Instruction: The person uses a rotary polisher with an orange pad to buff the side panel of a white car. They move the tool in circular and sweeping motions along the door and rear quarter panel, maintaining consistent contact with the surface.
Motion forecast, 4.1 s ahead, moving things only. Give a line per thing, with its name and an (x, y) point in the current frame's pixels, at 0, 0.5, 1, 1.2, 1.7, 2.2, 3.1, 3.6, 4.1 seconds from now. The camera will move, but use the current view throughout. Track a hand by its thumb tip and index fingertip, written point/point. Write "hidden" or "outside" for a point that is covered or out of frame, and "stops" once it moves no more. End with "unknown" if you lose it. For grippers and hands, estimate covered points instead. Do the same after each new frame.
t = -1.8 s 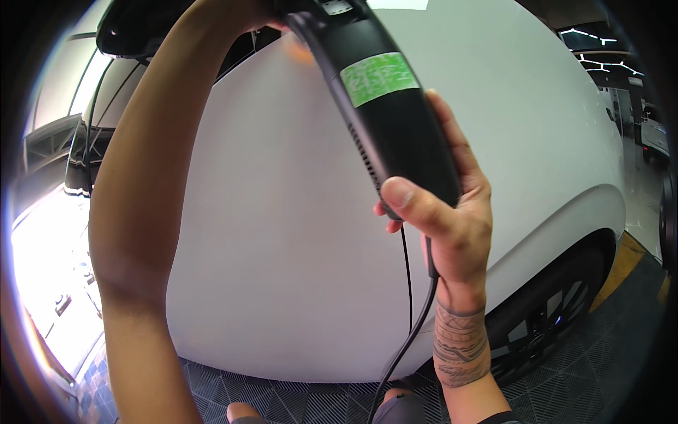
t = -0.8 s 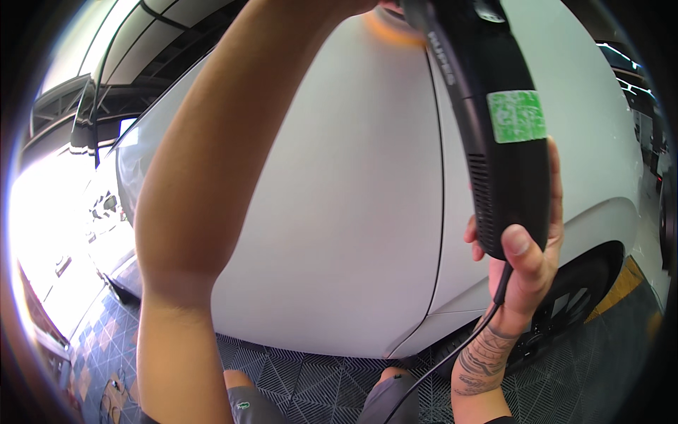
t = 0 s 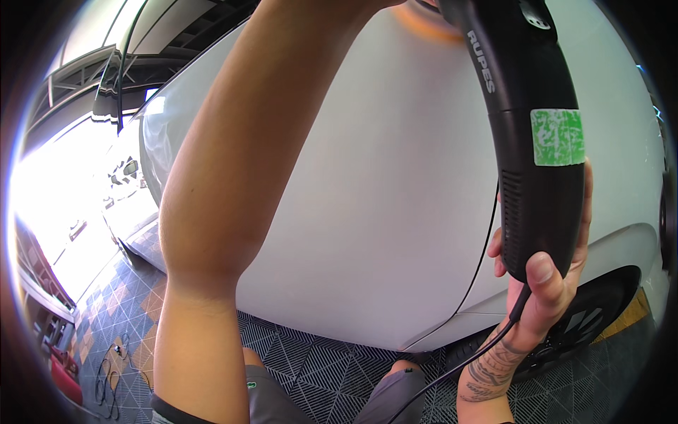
black corded polisher with orange pad: (533, 111) (509, 112) (472, 112) (455, 118) (392, 119) (318, 143) (157, 237) (164, 272) (162, 207)
right hand: (543, 256)/(571, 157) (518, 262)/(557, 156) (485, 263)/(533, 153) (469, 269)/(525, 156) (405, 271)/(495, 158) (333, 307)/(452, 163) (175, 388)/(273, 250) (153, 310)/(157, 255) (207, 340)/(266, 204)

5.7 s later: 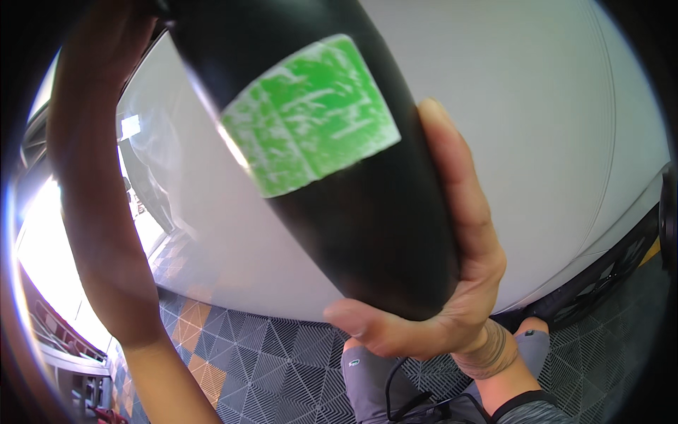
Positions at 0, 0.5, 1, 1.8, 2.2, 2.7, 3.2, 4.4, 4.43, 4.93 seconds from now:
black corded polisher with orange pad: (312, 122) (281, 219) (210, 183) (151, 188) (138, 192) (130, 204) (138, 222) (174, 230) (175, 230) (197, 225)
right hand: (337, 328)/(420, 100) (293, 301)/(330, 131) (252, 296)/(249, 163) (210, 298)/(187, 190) (191, 296)/(165, 198) (186, 298)/(158, 206) (196, 313)/(168, 234) (260, 336)/(231, 252) (262, 337)/(234, 251) (290, 341)/(268, 250)

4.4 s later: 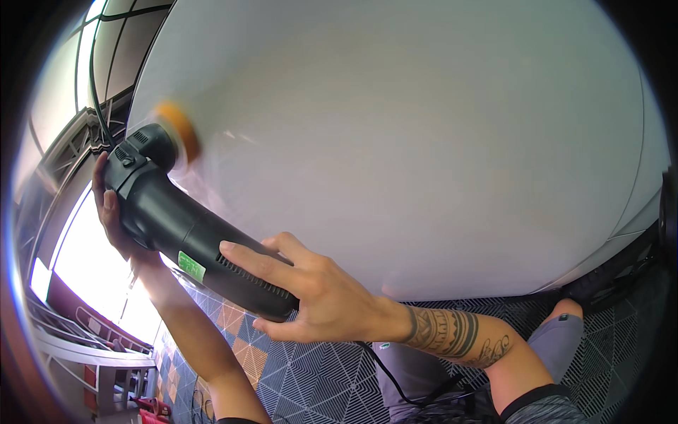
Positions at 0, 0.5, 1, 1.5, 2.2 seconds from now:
black corded polisher with orange pad: (180, 226) (192, 220) (210, 213) (236, 200) (281, 177)
left hand: (107, 196)/(109, 155) (107, 181)/(108, 136) (107, 164)/(112, 115) (109, 134)/(119, 82) (116, 72)/(127, 36)
right hand: (265, 321)/(227, 240) (288, 325)/(251, 237) (311, 328)/(282, 232) (339, 334)/(318, 229) (377, 335)/(383, 217)

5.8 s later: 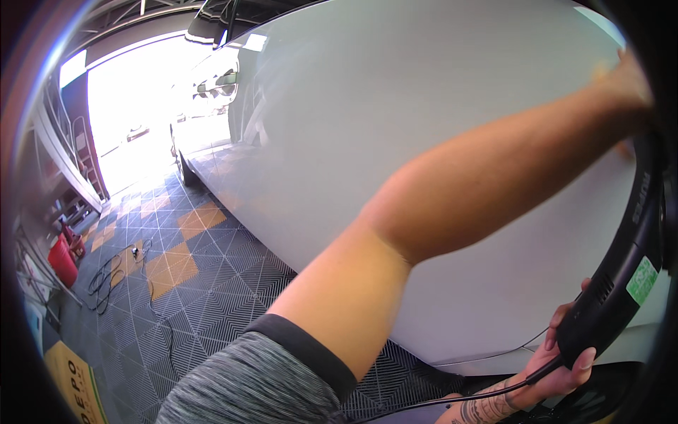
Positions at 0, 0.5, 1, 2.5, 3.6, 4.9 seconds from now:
black corded polisher with orange pad: (642, 228) (642, 283) (615, 319) (527, 259) (388, 156) (280, 150)
right hand: (595, 353)/(598, 285) (572, 387)/(594, 327) (539, 401)/(567, 344) (458, 381)/(491, 311) (360, 325)/(442, 273) (279, 246)/(305, 193)

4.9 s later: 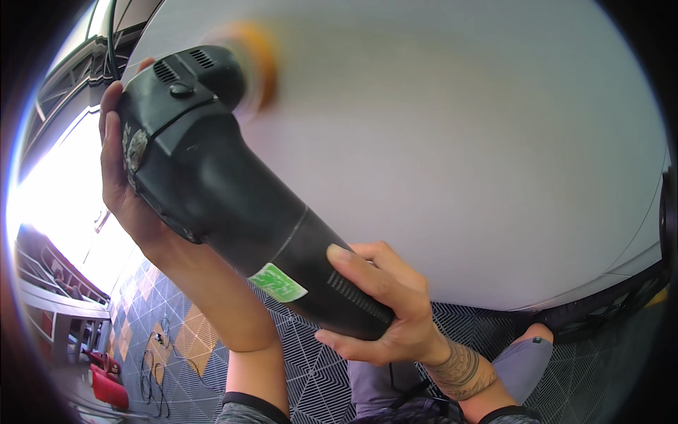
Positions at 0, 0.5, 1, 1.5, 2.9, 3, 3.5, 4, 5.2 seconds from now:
black corded polisher with orange pad: (244, 201) (208, 205) (187, 210) (207, 236) (277, 262) (282, 265) (309, 274) (355, 280) (492, 289)
left hand: (110, 129)/(122, 81) (101, 145)/(108, 110) (106, 162)/(109, 139) (126, 196)/(125, 176) (150, 211)/(156, 159) (152, 210)/(158, 158) (162, 206)/(169, 150) (168, 208)/(180, 134) (438, 219)/(359, 37)
right hand: (326, 328)/(327, 248) (282, 311)/(273, 231) (255, 307)/(240, 226) (268, 318)/(250, 250) (353, 348)/(352, 288) (356, 351)/(358, 291) (377, 357)/(382, 297) (406, 358)/(429, 302) (475, 365)/(509, 309)

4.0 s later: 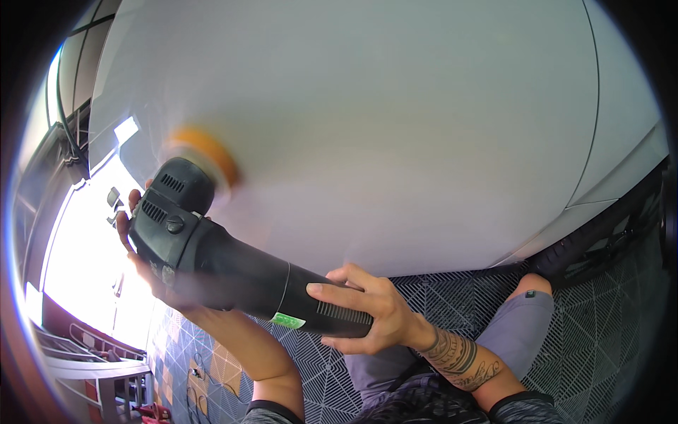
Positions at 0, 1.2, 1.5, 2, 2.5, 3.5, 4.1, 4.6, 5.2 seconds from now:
black corded polisher with orange pad: (238, 276) (312, 268) (349, 262) (383, 224) (437, 218) (559, 192) (591, 201) (573, 226) (573, 216)
left hand: (125, 257)/(121, 214) (137, 244)/(122, 169) (150, 235)/(141, 141) (215, 237)/(203, 79) (446, 161)/outside unknown
right hand: (327, 338)/(306, 284) (398, 342)/(398, 281) (420, 341)/(430, 278) (453, 337)/(474, 272) (472, 335)/(509, 261) (519, 334)/(571, 255) (541, 340)/(591, 263) (541, 346)/(569, 280) (542, 328)/(551, 277)

